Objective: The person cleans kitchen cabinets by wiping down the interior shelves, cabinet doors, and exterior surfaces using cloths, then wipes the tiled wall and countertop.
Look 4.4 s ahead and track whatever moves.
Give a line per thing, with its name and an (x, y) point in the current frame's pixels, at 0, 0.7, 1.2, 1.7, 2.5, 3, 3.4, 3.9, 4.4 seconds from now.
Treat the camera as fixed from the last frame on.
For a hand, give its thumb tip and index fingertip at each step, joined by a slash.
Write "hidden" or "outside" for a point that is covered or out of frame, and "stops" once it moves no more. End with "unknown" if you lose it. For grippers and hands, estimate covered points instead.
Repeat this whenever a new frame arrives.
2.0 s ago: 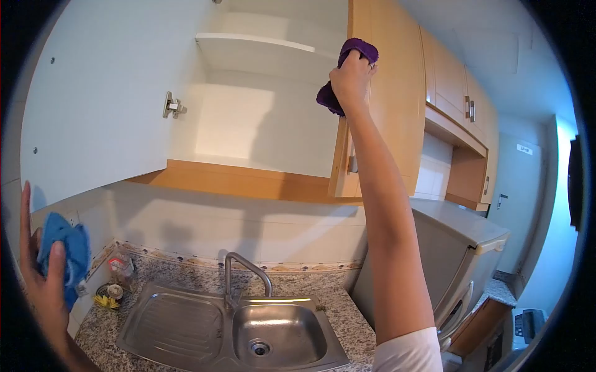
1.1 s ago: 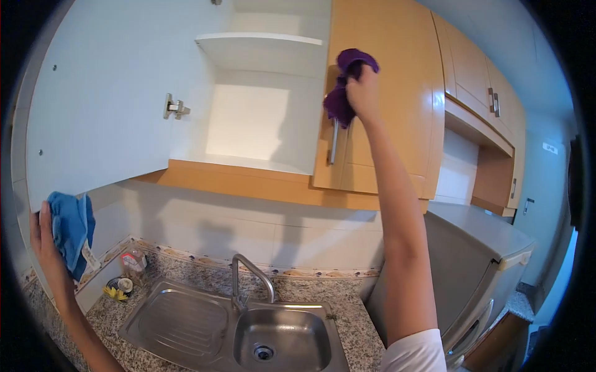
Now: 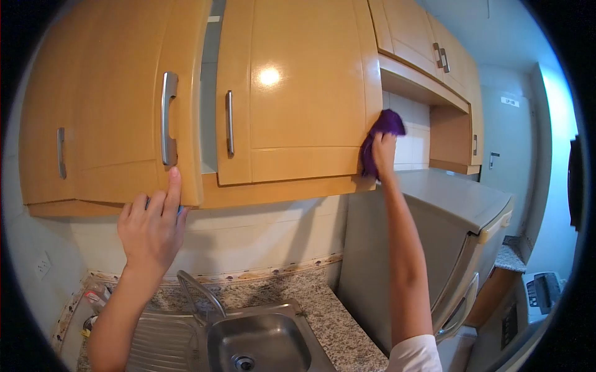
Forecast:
purple cloth: (382, 138) (348, 185) (350, 198) (344, 179) (285, 210) (118, 255) (136, 178) (160, 146) (209, 233)
blue cloth: (179, 209) (171, 220) (167, 226) (197, 168) outside outside outside outside hidden
wooden cabinet door with handle on its right edge: (140, 102) (143, 110) (139, 117) stops
left hand: (178, 212)/(174, 165) (199, 190)/(200, 158) (166, 206)/(161, 197) (192, 156)/(188, 159) (152, 369)/(161, 369) outside outside outside outside
right hand: (377, 130)/(380, 130) (328, 183)/(340, 167) (336, 195)/(350, 177) (325, 174)/(331, 163) (269, 201)/(273, 187) (107, 258)/(103, 253) (136, 150)/(137, 136) (154, 114)/(171, 90) (207, 221)/(202, 213)

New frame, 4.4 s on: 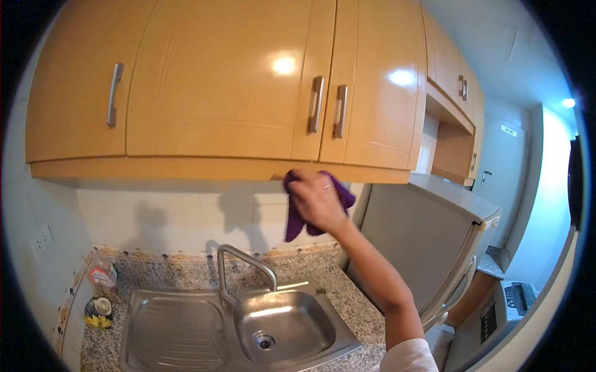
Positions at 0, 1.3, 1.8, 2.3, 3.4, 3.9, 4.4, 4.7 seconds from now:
purple cloth: (312, 203) (362, 311) (363, 313) (346, 280) (327, 216) (319, 210) (310, 203) (333, 208)
blue cloth: hidden (401, 322) (383, 333) (258, 370) (258, 368) (245, 370) (234, 370) (200, 252)
small greenish scrap of debris: (321, 291) (321, 291) (321, 291) (321, 291) (308, 226) (311, 218) (316, 208) (342, 214)
left hand: outside (406, 336)/(410, 329) (401, 337)/(397, 332) outside/(259, 368) (265, 369)/(258, 370) unknown
right hand: (308, 192)/(309, 184) (362, 292)/(362, 289) (356, 323)/(360, 311) (345, 279)/(348, 275) (316, 218)/(329, 212) unknown

